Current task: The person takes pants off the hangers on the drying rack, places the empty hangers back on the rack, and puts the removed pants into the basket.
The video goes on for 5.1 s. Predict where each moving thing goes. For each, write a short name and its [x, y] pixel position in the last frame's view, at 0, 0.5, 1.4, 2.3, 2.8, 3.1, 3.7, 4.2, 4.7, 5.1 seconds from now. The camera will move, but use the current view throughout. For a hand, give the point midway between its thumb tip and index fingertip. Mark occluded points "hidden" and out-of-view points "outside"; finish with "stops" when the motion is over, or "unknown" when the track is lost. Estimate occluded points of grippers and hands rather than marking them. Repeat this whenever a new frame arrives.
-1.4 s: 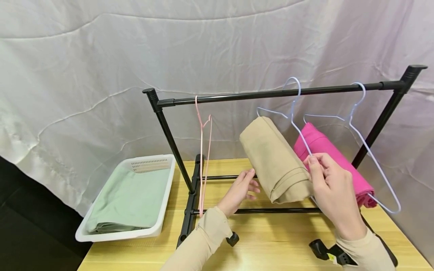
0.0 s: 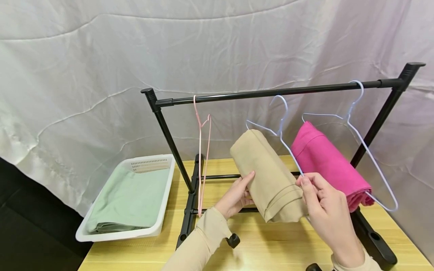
folded beige pants: [267, 176] [265, 181] [259, 186] [248, 194] [245, 196] [245, 197] [238, 205] [230, 209] [222, 207] [213, 208]
light blue wire hanger: [285, 145] [283, 150] [276, 155] [267, 162] [263, 167] [262, 168] [259, 170] [258, 170] [258, 174] [255, 175]
left hand: [257, 174] [256, 174] [248, 175] [241, 178] [238, 177] [236, 175] [224, 185] [216, 192] [205, 190] [196, 190]
right hand: [301, 182] [300, 188] [293, 192] [284, 198] [277, 199] [275, 198] [272, 198] [272, 196] [271, 198] [271, 200]

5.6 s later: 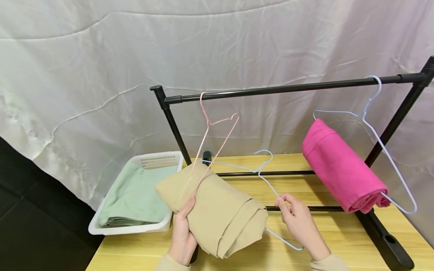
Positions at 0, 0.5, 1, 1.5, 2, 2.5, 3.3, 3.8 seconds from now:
folded beige pants: [213, 210] [209, 213] [206, 214] [201, 214] [196, 215] [165, 223] [151, 207] [142, 196]
light blue wire hanger: [260, 177] [259, 178] [259, 177] [258, 178] [256, 178] [256, 189] [259, 188] [262, 188]
left hand: [194, 193] [188, 196] [183, 197] [176, 196] [170, 200] [153, 200] [139, 182] [132, 170]

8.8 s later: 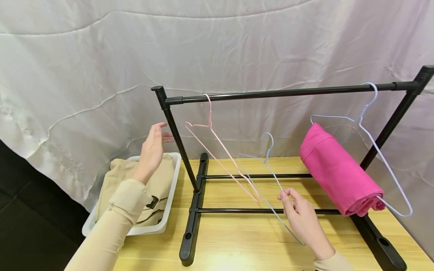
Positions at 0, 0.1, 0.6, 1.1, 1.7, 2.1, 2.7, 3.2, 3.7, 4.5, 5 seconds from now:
light blue wire hanger: [267, 182] [267, 180] [270, 173] [269, 158] [264, 141] [261, 137] [260, 138] [263, 140] [262, 144] [263, 145] [268, 145]
left hand: [164, 125] [168, 123] [178, 125] [177, 128] stops
right hand: [281, 197] [281, 195] [283, 188] [284, 179] [279, 164] [274, 156] [272, 155] [273, 157] [269, 161] [278, 172] [296, 176]

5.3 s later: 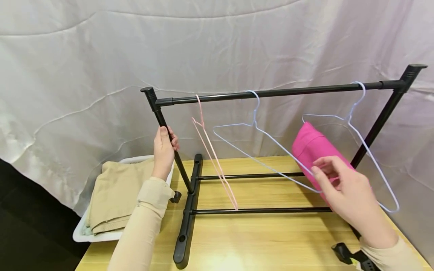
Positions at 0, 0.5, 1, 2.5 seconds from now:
folded magenta pants: [319, 151] [319, 151] [319, 151] [340, 174]
right hand: [314, 169] [378, 157] [375, 173] [383, 171]

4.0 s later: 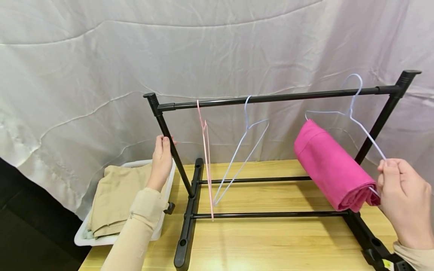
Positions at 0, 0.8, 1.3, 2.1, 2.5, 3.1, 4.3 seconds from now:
folded magenta pants: hidden [327, 162] [325, 169] [314, 183] [302, 192] [292, 197] [278, 203]
light blue wire hanger: hidden [348, 131] [345, 137] [329, 154] [317, 164] [308, 170] [296, 173]

